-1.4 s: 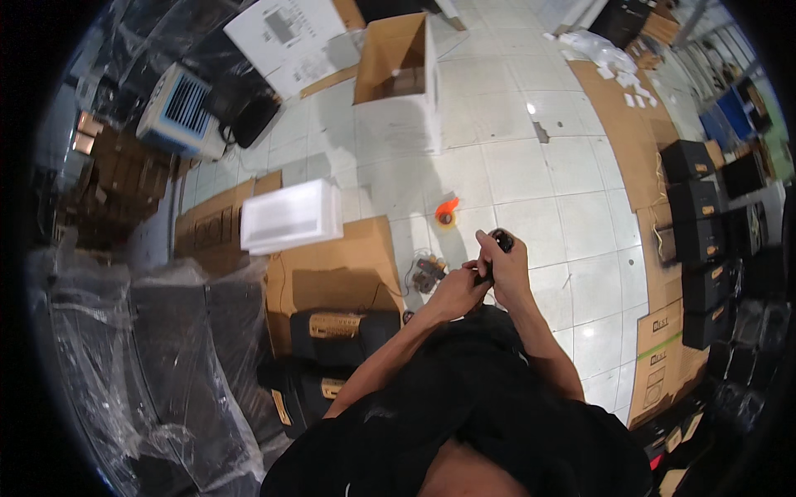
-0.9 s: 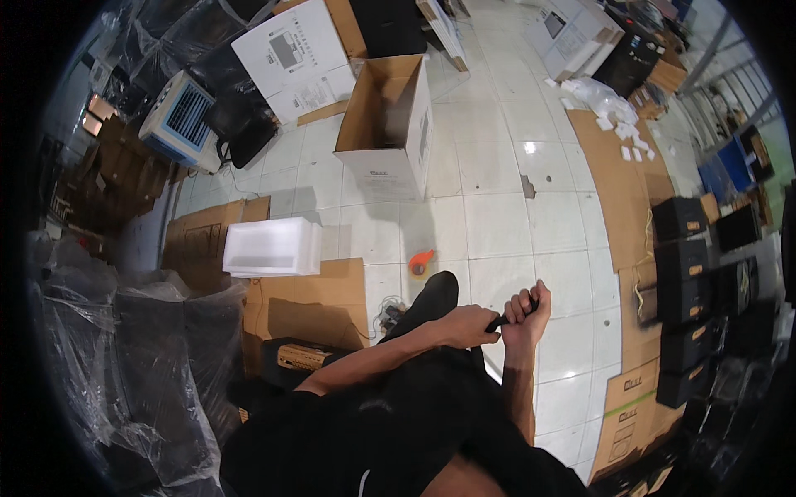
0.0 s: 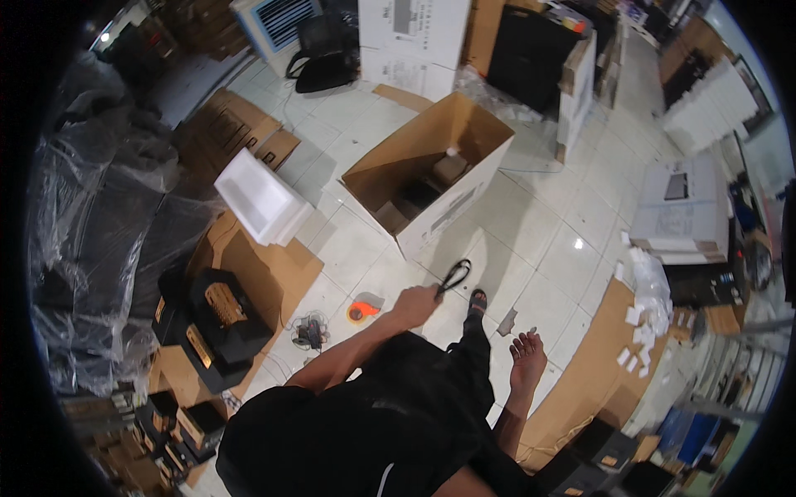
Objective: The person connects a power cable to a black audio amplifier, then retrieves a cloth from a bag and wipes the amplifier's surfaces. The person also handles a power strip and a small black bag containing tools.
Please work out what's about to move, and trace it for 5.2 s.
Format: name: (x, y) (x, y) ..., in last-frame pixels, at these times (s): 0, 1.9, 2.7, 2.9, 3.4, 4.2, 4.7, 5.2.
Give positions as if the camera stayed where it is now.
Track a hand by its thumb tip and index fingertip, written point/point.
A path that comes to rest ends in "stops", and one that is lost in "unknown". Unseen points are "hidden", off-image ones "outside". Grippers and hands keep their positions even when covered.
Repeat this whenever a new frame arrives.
coiled black power cable: (450, 280) (504, 269) (411, 107) (410, 108) (415, 127) (437, 117) (428, 123) (438, 106)
black zippered carrying case: (417, 199) (435, 179) (454, 101) (457, 105) (468, 123) (493, 109) (468, 100) (476, 73)
left hand: (442, 298)/(433, 295) (510, 267)/(510, 274) (432, 99)/(432, 104) (427, 102)/(430, 106) (438, 122)/(442, 132) (463, 114)/(460, 127) (446, 101)/(444, 113) (461, 87)/(461, 96)
right hand: (540, 336)/(529, 334) (440, 184)/(447, 186) (513, 85)/(498, 66) (533, 91)/(522, 80) (540, 123)/(529, 111) (551, 97)/(546, 91) (522, 117)/(521, 114) (517, 79)/(518, 72)

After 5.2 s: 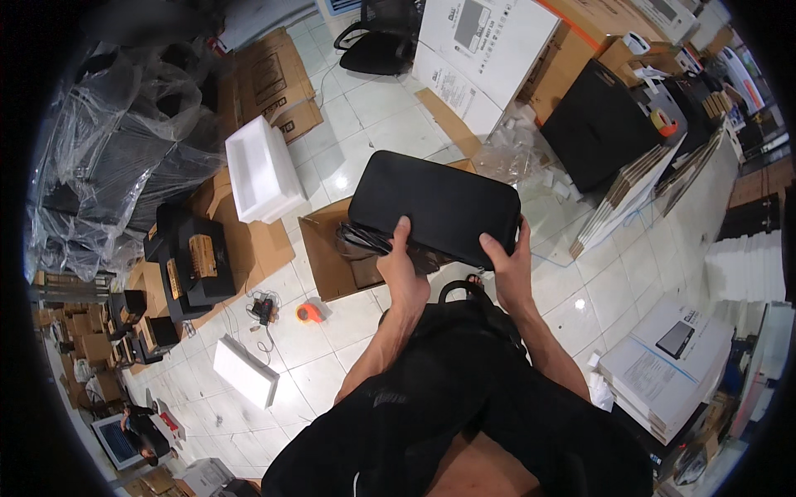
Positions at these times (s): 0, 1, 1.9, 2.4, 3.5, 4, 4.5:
coiled black power cable: (362, 240) (416, 199) (380, 237) (369, 218) (424, 233) (413, 231) hidden
black zippered carrying case: (434, 209) (469, 269) (458, 235) (444, 234) (477, 269) (481, 269) (445, 275)
orange plastic microphone ring: hidden hidden hidden (442, 167) (503, 216) (506, 210) (512, 218)
left hand: (404, 222)/(410, 223) (435, 231)/(439, 221) (411, 224)/(423, 226) (391, 215)/(421, 208) (467, 264)/(430, 249) (445, 269)/(432, 241) unknown
right hand: (489, 240)/(515, 212) (530, 214)/(528, 196) (467, 326)/(469, 321) (495, 298)/(491, 296) (496, 286)/(495, 257) (516, 288)/(510, 257) (533, 282)/(519, 268)

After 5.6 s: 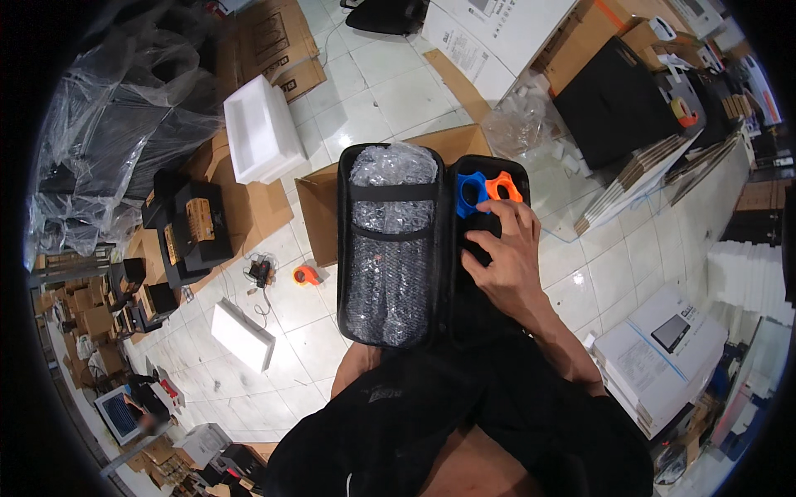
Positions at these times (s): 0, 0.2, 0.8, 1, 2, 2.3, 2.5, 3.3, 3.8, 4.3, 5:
coiled black power cable: hidden hidden hidden hidden hidden hidden hidden hidden (690, 122) (683, 109) (730, 142)
black zippered carrying case: hidden hidden (435, 246) (457, 251) (657, 283) (681, 273) (712, 254) (732, 191) (710, 133) (682, 108) (720, 121)
blue plastic microphone ring: (470, 194) (474, 191) (490, 201) (498, 198) (685, 284) (705, 274) (733, 255) (740, 174) (715, 117) (685, 89) (712, 103)
orange plastic microphone ring: (504, 189) (500, 190) (509, 194) (529, 190) (698, 300) (713, 284) (739, 264) (749, 176) (726, 119) (697, 92) (712, 100)
right hand: (470, 254)/(474, 240) (497, 234)/(501, 225) (541, 205)/(532, 204) (530, 213)/(527, 214) (671, 317)/(668, 315) (694, 308)/(692, 306) (721, 291)/(719, 289) (738, 203)/(736, 204) (722, 137)/(721, 137) (696, 106)/(694, 107) (736, 148)/(735, 147)

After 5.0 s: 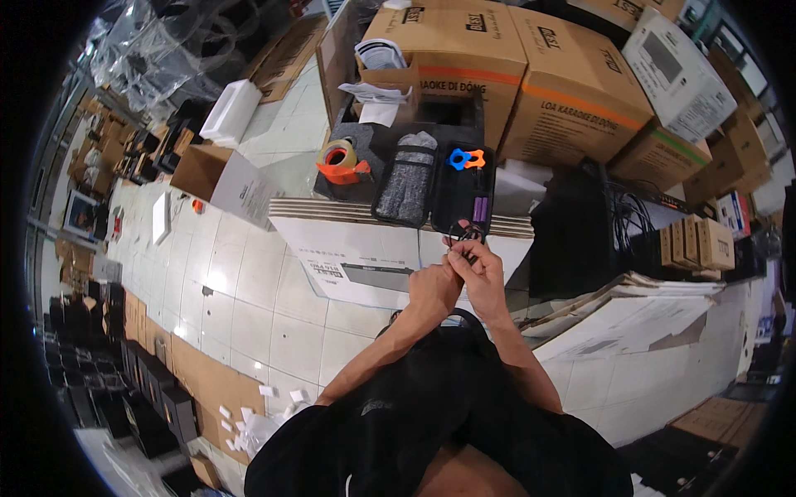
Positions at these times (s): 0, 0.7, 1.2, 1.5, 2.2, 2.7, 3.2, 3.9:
coiled black power cable: (463, 245) (470, 279) (475, 304) (469, 302) (476, 290) (463, 293) (455, 287) (460, 297)
left hand: (457, 273)/(444, 277) (453, 297)/(444, 302) (463, 323)/(453, 320) (459, 321)/(462, 307) (457, 303)/(465, 282) (459, 298)/(463, 310) (450, 293)/(460, 306) (453, 307)/(456, 321)
right hand: (453, 256)/(453, 253) (508, 299)/(504, 296) (472, 319)/(468, 323) (465, 319)/(460, 322) (469, 303)/(467, 304) (464, 312)/(465, 303) (461, 330)/(470, 321) (457, 338)/(467, 325)

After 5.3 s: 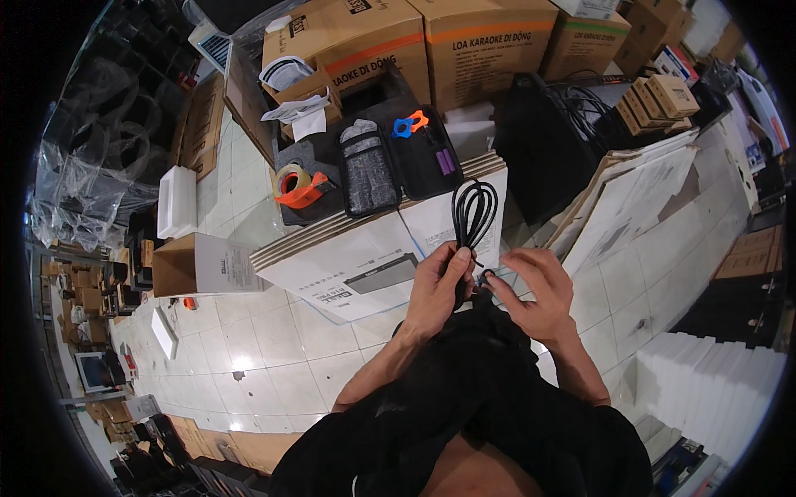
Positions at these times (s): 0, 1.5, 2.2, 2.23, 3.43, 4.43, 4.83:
coiled black power cable: (469, 239) (473, 240) (478, 241) (478, 241) (485, 240) (490, 242) (473, 241)
left hand: (465, 250)/(475, 263) (472, 254)/(479, 262) (471, 255)/(477, 248) (469, 253)/(477, 247) (476, 256)/(483, 255) (483, 262)/(483, 250) (478, 258)/(480, 241)
right hand: (497, 280)/(501, 261) (496, 258)/(492, 254) (490, 259)/(487, 265) (492, 258)/(486, 265) (492, 270)/(498, 261) (496, 260)/(486, 271) (489, 268)/(493, 250)

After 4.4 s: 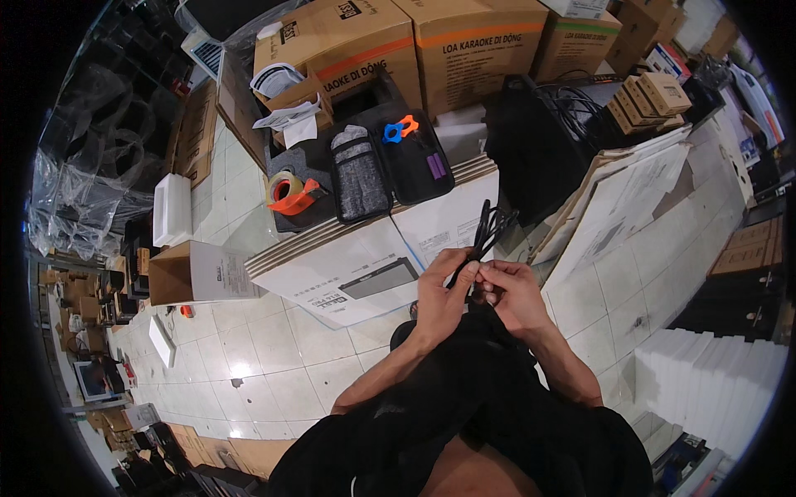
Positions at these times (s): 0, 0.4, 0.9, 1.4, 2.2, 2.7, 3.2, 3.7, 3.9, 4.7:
coiled black power cable: (480, 246) (462, 245) (445, 249) (459, 239) (405, 159) (399, 160) (408, 165) (402, 159) (400, 157) (395, 148)
left hand: (473, 265)/(473, 254) (468, 262)/(469, 245) (455, 247)/(454, 235) (454, 231)/(452, 228) (404, 171)/(405, 165) (402, 170)/(401, 162) (402, 170)/(399, 163) (405, 169)/(393, 155) (406, 167)/(393, 155) (405, 160)/(395, 144)
right hand: (486, 264)/(477, 275) (479, 272)/(483, 253) (464, 292)/(470, 268) (469, 268)/(472, 267) (415, 120)/(402, 124) (400, 131)/(393, 135) (402, 154)/(398, 157) (402, 151)/(385, 137) (401, 143)/(385, 131) (408, 141)/(393, 131)

